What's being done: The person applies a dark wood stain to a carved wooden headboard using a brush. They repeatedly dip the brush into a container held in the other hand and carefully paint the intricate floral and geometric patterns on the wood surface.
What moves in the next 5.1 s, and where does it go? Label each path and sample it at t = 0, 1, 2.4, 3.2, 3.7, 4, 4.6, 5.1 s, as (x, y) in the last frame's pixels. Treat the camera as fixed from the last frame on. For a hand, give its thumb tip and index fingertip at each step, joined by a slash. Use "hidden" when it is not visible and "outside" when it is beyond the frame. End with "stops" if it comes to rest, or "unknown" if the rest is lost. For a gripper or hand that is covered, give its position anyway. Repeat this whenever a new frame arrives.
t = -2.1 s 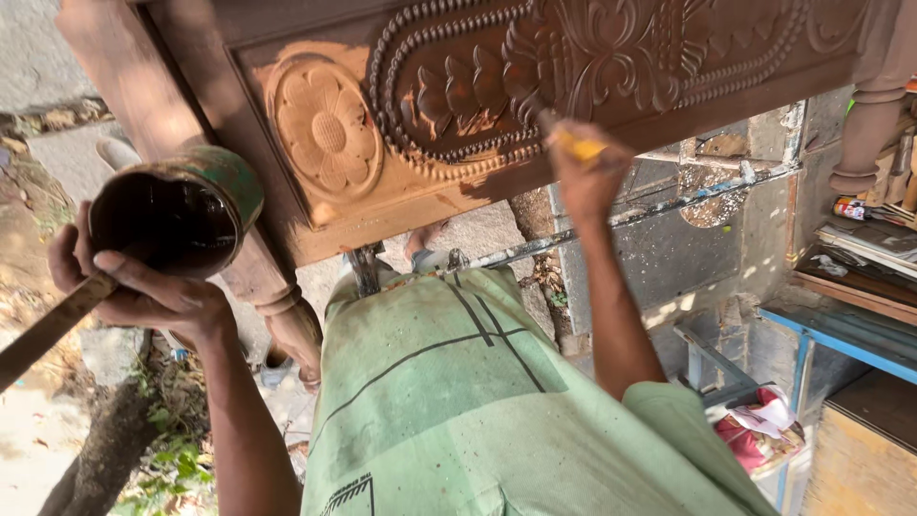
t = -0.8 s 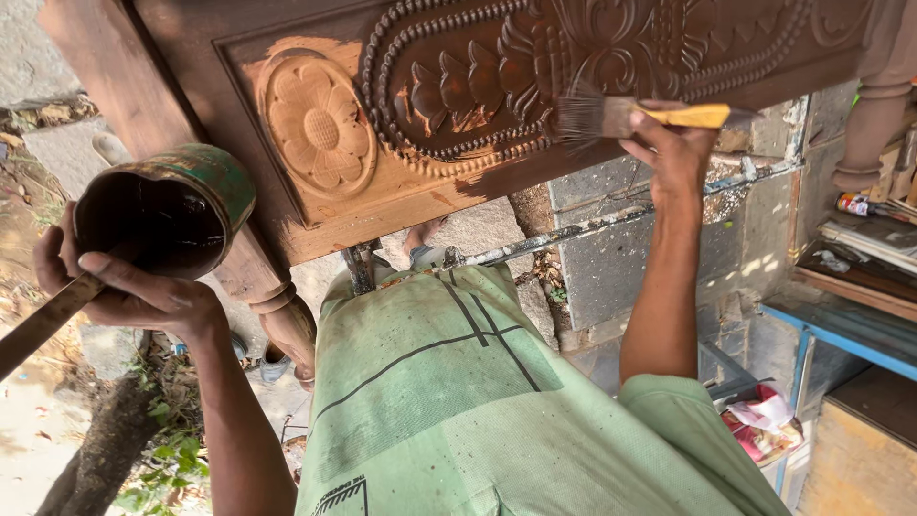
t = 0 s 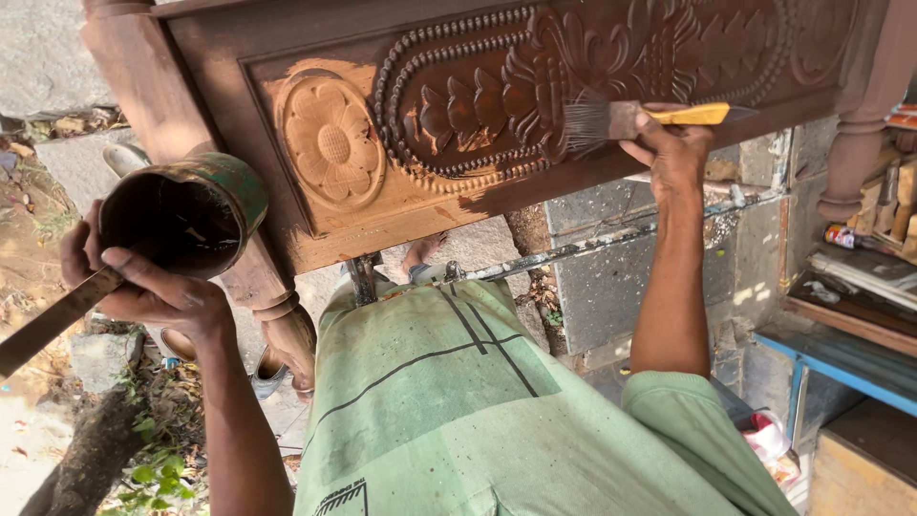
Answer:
yellow-handled paintbrush: (659, 119) (533, 126) (584, 188) (559, 135) (495, 173) (518, 143) (490, 162) (527, 189)
left hand: (108, 253)/(76, 225) (106, 250)/(78, 219) (106, 247)/(94, 214) (103, 247)/(93, 219) (99, 249)/(93, 218) (103, 247)/(97, 217) (98, 245)/(94, 217) (106, 241)/(105, 216)
right hand: (631, 119)/(640, 109) (533, 140)/(532, 126) (560, 170)/(565, 180) (538, 135)/(539, 132) (487, 168)/(487, 160) (503, 150)/(503, 139) (479, 165)/(485, 155) (517, 177)/(524, 172)

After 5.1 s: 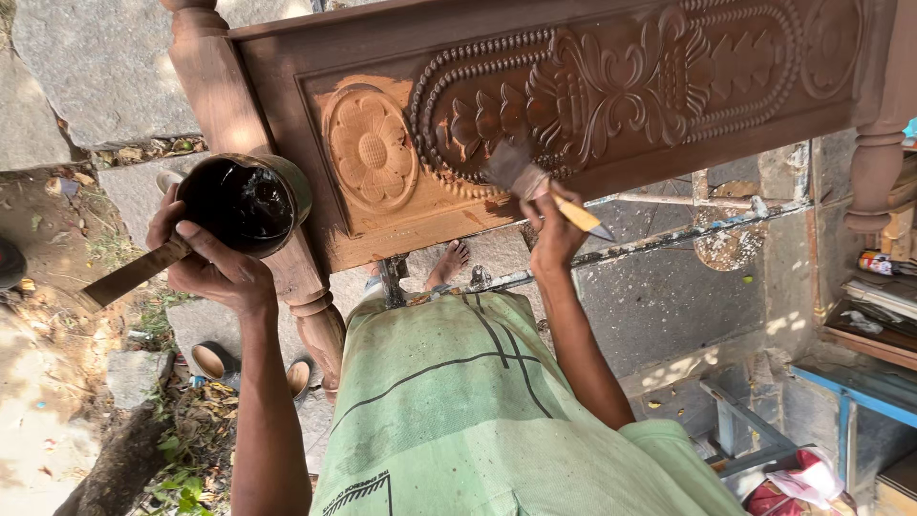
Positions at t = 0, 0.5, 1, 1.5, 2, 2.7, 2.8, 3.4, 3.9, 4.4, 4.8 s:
yellow-handled paintbrush: (553, 199) (483, 201) (471, 203) (432, 205) (413, 201) (499, 130) (481, 131) (460, 99) (416, 132) (491, 146) (495, 128)
right hand: (543, 187)/(550, 184) (481, 197)/(481, 183) (474, 195)/(464, 174) (449, 195)/(442, 180) (425, 185)/(425, 164) (481, 140)/(482, 124) (471, 142)/(466, 123) (456, 116)/(446, 97) (428, 142)/(427, 130) (473, 161)/(471, 140) (470, 144)/(470, 128)

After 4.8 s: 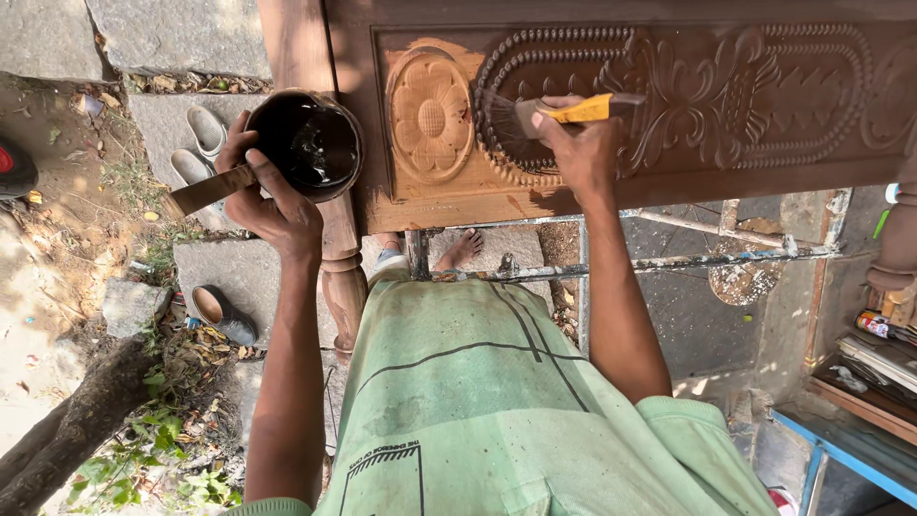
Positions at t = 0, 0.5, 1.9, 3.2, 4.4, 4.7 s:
green stain can with long handle: (302, 146) (303, 146) (306, 132) stops
yellow-handled paintbrush: (565, 112) (530, 144) (500, 225) (522, 223) (537, 232) (649, 210)
right hand: (536, 124)/(538, 107) (521, 146)/(526, 135) (511, 216)/(505, 199) (534, 213)/(528, 196) (547, 224)/(529, 208) (637, 200)/(648, 181)

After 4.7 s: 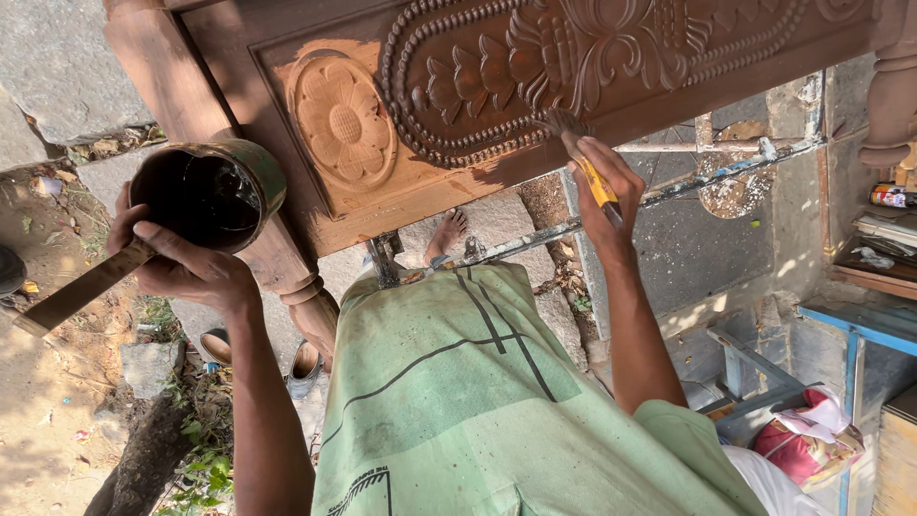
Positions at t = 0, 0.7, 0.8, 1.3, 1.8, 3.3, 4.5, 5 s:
green stain can with long handle: (205, 196) (203, 194) (204, 195) (199, 199) (193, 204) stops
yellow-handled paintbrush: (587, 169) (549, 180) (543, 178) (548, 144) (529, 144) (539, 120) (560, 117) (568, 124)
right hand: (574, 162)/(578, 140) (539, 188)/(532, 167) (541, 187)/(524, 165) (532, 155)/(522, 134) (529, 166)/(517, 148) (530, 142)/(526, 122) (558, 138)/(549, 120) (546, 141)/(541, 120)

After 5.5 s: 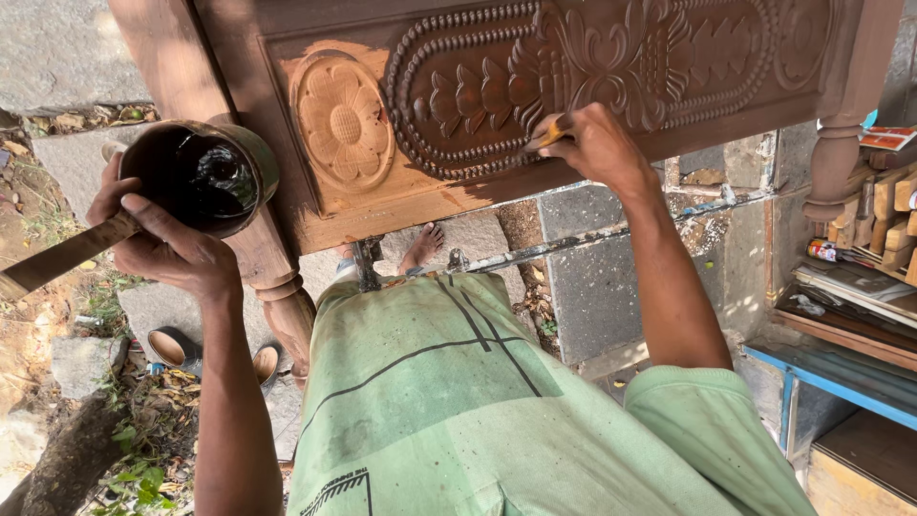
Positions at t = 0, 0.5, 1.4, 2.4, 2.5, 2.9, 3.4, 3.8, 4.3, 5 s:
green stain can with long handle: (196, 179) (201, 182) (194, 178) (194, 187) (200, 185) (203, 179) (194, 161) (200, 183) (212, 189) (216, 176)
yellow-handled paintbrush: (545, 138) (576, 133) (579, 151) (404, 196) (428, 175) (433, 169) (369, 220) (566, 203) (515, 229) (562, 204)
left hand: (132, 195)/(136, 179) (135, 202)/(138, 185) (131, 201)/(134, 180) (136, 202)/(137, 178) (139, 199)/(142, 180) (149, 194)/(150, 172) (140, 186)/(141, 163) (144, 207)/(147, 191) (150, 232)/(146, 223) (162, 219)/(143, 209)
right hand: (547, 145)/(537, 131) (573, 145)/(570, 128) (562, 158)/(555, 146) (390, 210)/(384, 196) (397, 193)/(395, 172) (420, 181)/(428, 165) (362, 222)/(353, 206) (543, 198)/(551, 178) (505, 229)/(497, 213) (537, 200)/(534, 186)

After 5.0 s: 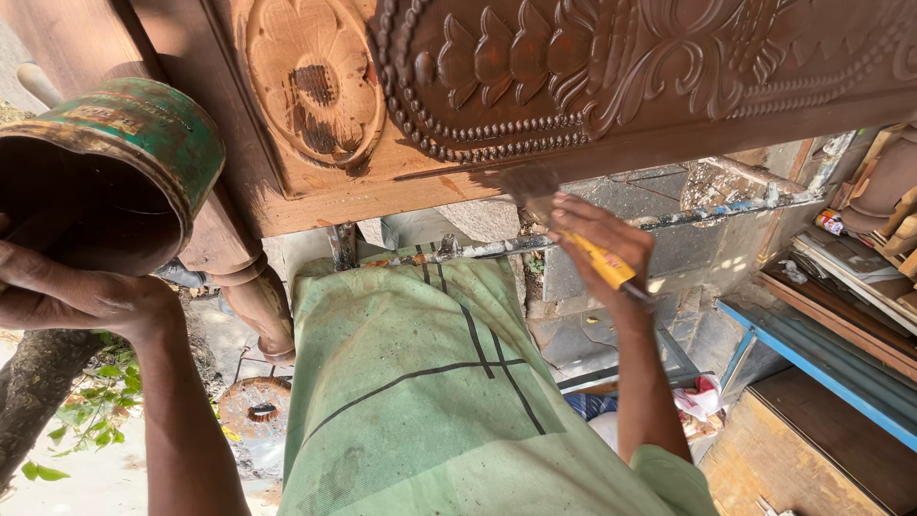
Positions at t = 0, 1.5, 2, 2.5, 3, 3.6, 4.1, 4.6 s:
green stain can with long handle: (100, 179) (73, 216) (54, 233) (55, 226) (56, 215) stops
yellow-handled paintbrush: (579, 236) (559, 219) (533, 201) (522, 219) (518, 204) (468, 123) (586, 170) (404, 243)
left hand: (12, 264)/outside outside outside outside outside outside stops
right hand: (548, 222)/(548, 208) (528, 208)/(523, 187) (501, 201)/(499, 179) (506, 216)/(500, 195) (478, 208)/(475, 188) (444, 148)/(446, 124) (563, 175)/(571, 150) (410, 224)/(386, 208)

